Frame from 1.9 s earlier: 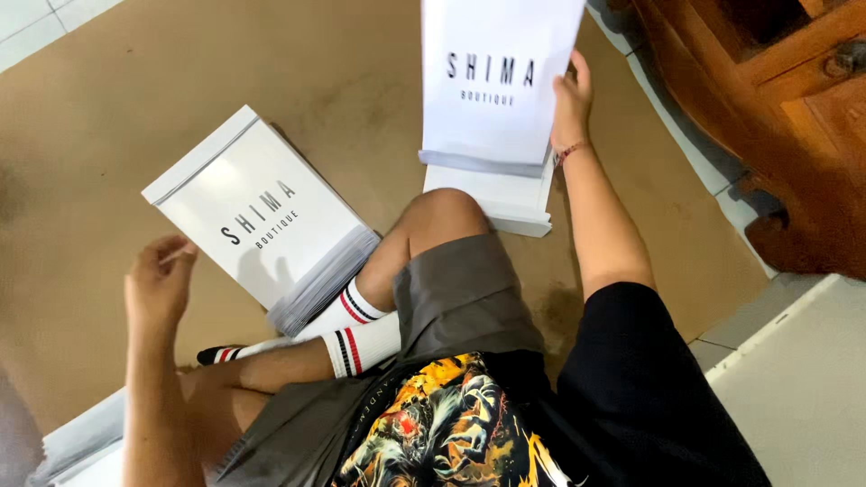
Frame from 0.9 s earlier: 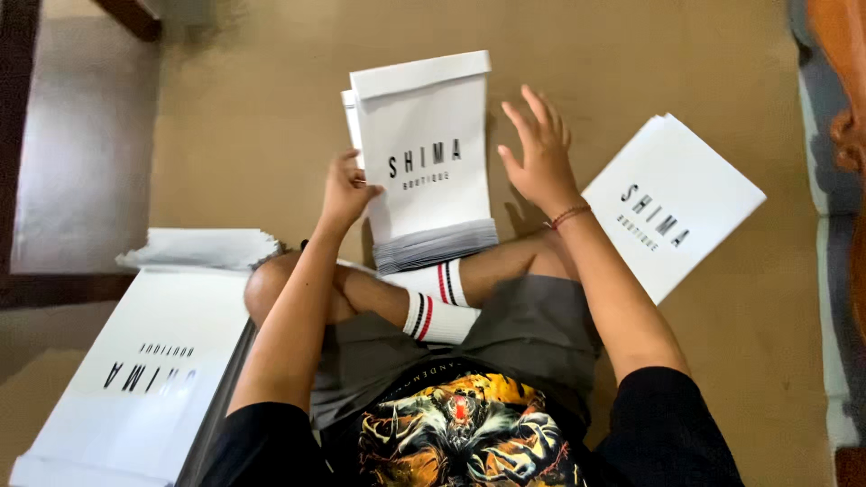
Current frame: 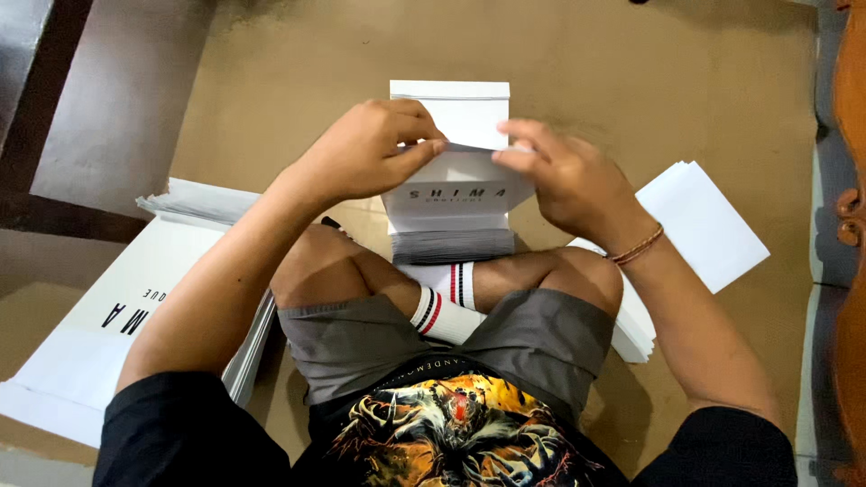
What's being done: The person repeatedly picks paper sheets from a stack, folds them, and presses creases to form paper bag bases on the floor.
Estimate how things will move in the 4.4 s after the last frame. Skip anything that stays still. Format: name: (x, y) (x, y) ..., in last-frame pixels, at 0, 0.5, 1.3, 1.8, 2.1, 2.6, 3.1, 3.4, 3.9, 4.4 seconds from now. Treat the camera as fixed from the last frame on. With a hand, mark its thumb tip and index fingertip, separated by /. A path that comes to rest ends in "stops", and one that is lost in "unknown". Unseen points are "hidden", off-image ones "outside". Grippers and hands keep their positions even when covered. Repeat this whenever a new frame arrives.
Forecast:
white SHIMA paper bag: (451, 187) (465, 180) (468, 177) (460, 184) (460, 185) (452, 170) (456, 154) (494, 183) (496, 186) (510, 151)
left hand: (438, 154)/(442, 148) (433, 127)/(450, 113) (401, 177)/(366, 159) (391, 152)/(409, 136) (415, 177)/(405, 161) (407, 173)/(395, 171) (437, 162)/(454, 165) (437, 152)/(458, 178) (485, 209)/(488, 184) (510, 195)/(461, 210)
right hand: (528, 164)/(500, 145) (510, 227)/(511, 228) (553, 160)/(586, 167) (539, 173)/(544, 142) (532, 171)/(536, 157) (471, 160)/(477, 162) (497, 160)/(510, 174) (535, 214)/(591, 103) (546, 202)/(549, 189) (523, 164)/(556, 206)

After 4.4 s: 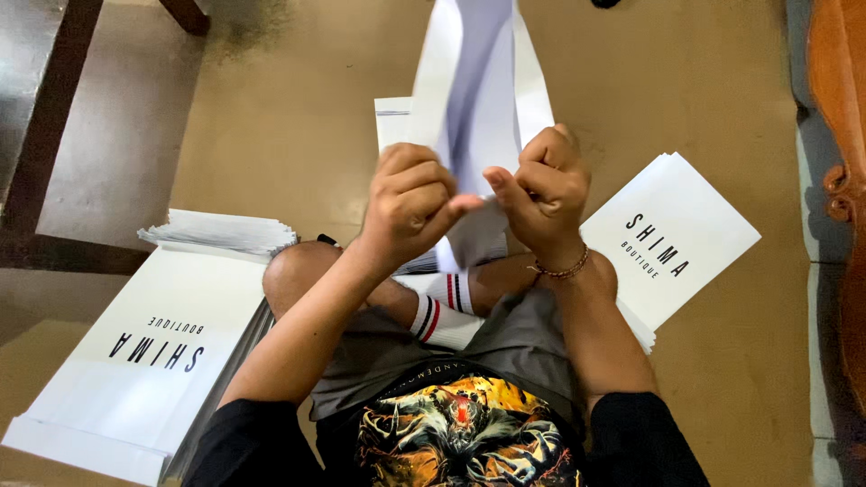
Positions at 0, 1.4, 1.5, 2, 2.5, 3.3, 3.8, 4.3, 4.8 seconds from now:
white SHIMA paper bag: (476, 156) (466, 164) (466, 176) (460, 187) (468, 188) (496, 233) (504, 233) (656, 137) (672, 243)
left hand: (479, 197)/(436, 215) (445, 163)/(450, 186) (425, 164)/(432, 192) (441, 230)/(450, 194) (475, 194)/(430, 214) (500, 213)/(499, 193) (408, 147)/(388, 145) (405, 114)/(389, 76) (395, 202)/(368, 182)
right hand: (489, 167)/(527, 204) (479, 213)/(506, 191) (484, 231)/(510, 159) (465, 226)/(495, 184) (490, 202)/(519, 220) (489, 198)/(500, 168) (603, 164)/(630, 178) (699, 178)/(717, 160) (686, 287)/(704, 274)

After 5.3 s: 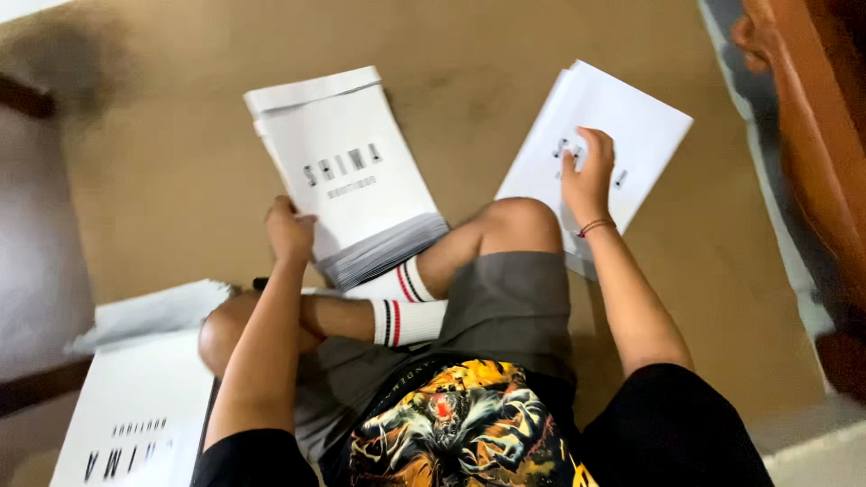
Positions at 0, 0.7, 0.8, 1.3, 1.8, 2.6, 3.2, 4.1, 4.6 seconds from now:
white SHIMA paper bag: (344, 165) (263, 232) (251, 237) (235, 245) (263, 230) (272, 222) (272, 220) (263, 213) (229, 211)
left hand: (309, 219)/(287, 206) (258, 222)/(217, 179) (287, 228)/(236, 173) (263, 196)/(269, 182) (289, 249)/(242, 232) (221, 199)/(227, 169) (261, 223)/(247, 190) (264, 220)/(254, 223) (281, 188)/(303, 185)
right hand: (569, 154)/(585, 130) (353, 166)/(318, 143) (347, 181)/(314, 155) (343, 218)/(345, 200) (374, 182)/(404, 150) (390, 161)/(368, 129) (388, 161)/(372, 134) (358, 148)/(359, 154) (322, 176)/(318, 167)

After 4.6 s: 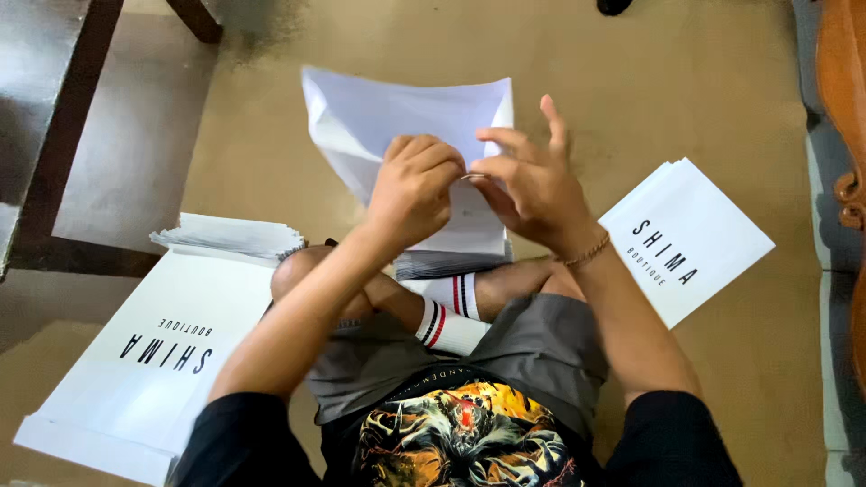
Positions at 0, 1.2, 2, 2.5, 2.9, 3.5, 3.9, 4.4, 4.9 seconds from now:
white SHIMA paper bag: (440, 169) (479, 179) (516, 199) (496, 170) (468, 172) (477, 175) (481, 194) (489, 236) (492, 239)
left hand: (434, 170)/(455, 174) (477, 173)/(440, 204) (486, 180)/(489, 172) (448, 135)/(448, 102) (419, 168)/(432, 190) (460, 183)/(432, 196) (481, 187)/(445, 176) (458, 178)/(456, 177) (397, 122)/(373, 120)
right hand: (480, 173)/(482, 164) (496, 170)/(528, 208) (526, 178)/(547, 185) (508, 169)/(544, 191) (487, 211)/(515, 141) (469, 197)/(500, 200) (486, 201)/(516, 210) (550, 164)/(556, 169) (595, 118)/(607, 163)

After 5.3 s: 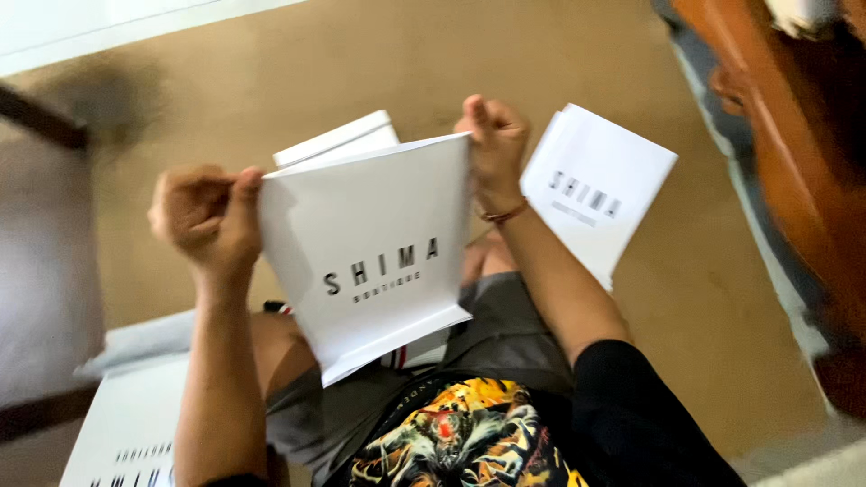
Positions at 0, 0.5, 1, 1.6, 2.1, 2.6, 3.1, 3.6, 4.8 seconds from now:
white SHIMA paper bag: (379, 254) (507, 120) (588, 185) (565, 189) stops
white SHIMA paper bag: (338, 141) (338, 141) (338, 141) (351, 195) (300, 231) (273, 252) (236, 262) (259, 251) (288, 243)
left hand: (254, 169)/(228, 183) (260, 151)/(231, 118) (324, 234)/(288, 223) (311, 248)/(304, 234) (310, 238)/(285, 216) (275, 218)/(274, 206) (261, 205)/(240, 233) (246, 188)/(237, 205) (237, 221)/(256, 197)
right hand: (477, 100)/(487, 143) (574, 124)/(591, 96) (631, 216)/(651, 194) (503, 166)/(500, 139) (390, 160)/(353, 147) (384, 195)/(346, 177) (353, 221)/(357, 214) (377, 257)/(385, 251) (399, 174)/(390, 154)

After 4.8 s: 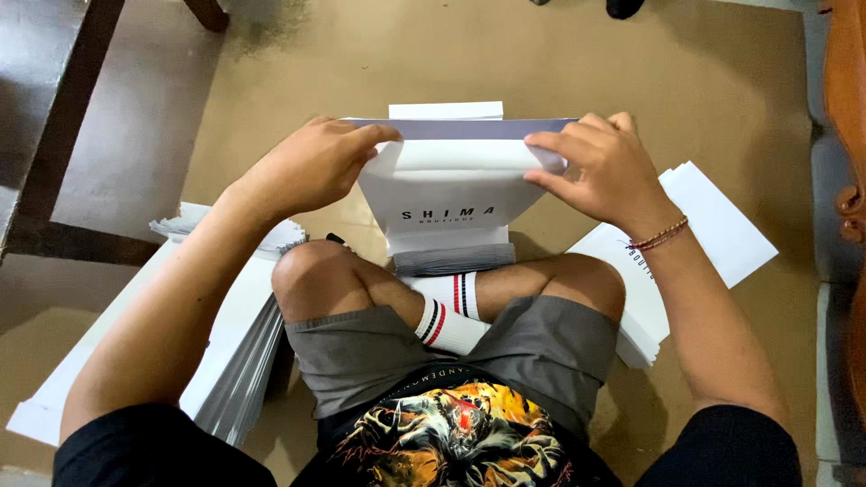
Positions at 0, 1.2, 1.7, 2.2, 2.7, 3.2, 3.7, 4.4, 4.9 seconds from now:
white SHIMA paper bag: (453, 189) (450, 176) (447, 172) (482, 181) (489, 180) (492, 159) (498, 189) (494, 170) (484, 189)
left hand: (372, 152)/(395, 136) (413, 175)/(390, 179) (411, 165)/(408, 164) (451, 145)/(449, 183) (486, 214)/(482, 189) (485, 166)/(445, 197) (478, 146)/(485, 127) (458, 114)/(460, 97) (445, 176)/(456, 188)
right hand: (532, 167)/(532, 145) (436, 167)/(447, 171) (503, 153)/(519, 168) (492, 216)/(541, 113) (548, 196)/(535, 185) (505, 169)/(534, 204) (520, 178)/(513, 168) (545, 163)/(576, 183) (491, 218)/(519, 161)

